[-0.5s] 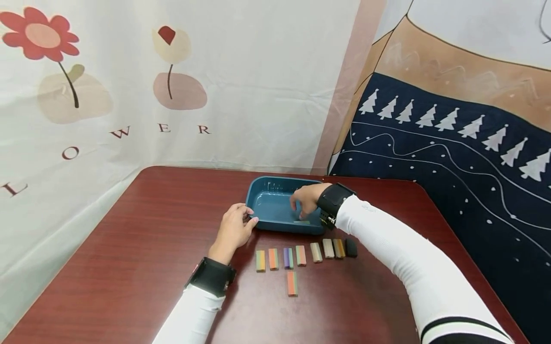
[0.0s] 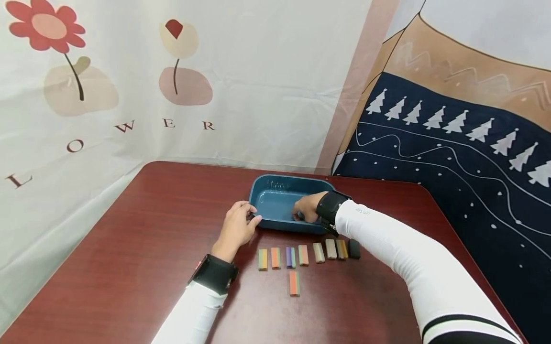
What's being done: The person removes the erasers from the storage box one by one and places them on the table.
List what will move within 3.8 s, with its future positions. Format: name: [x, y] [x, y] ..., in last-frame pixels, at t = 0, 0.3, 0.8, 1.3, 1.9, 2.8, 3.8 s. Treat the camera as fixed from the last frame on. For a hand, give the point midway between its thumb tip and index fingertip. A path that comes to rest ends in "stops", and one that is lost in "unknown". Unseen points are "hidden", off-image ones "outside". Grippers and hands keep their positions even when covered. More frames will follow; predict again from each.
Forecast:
pale grey-green eraser: hidden hidden hidden [300, 211] [310, 213] [314, 261] [311, 277]
right hand: [305, 222] [304, 222] [303, 221] [305, 212] [310, 211] [317, 259] [313, 275]

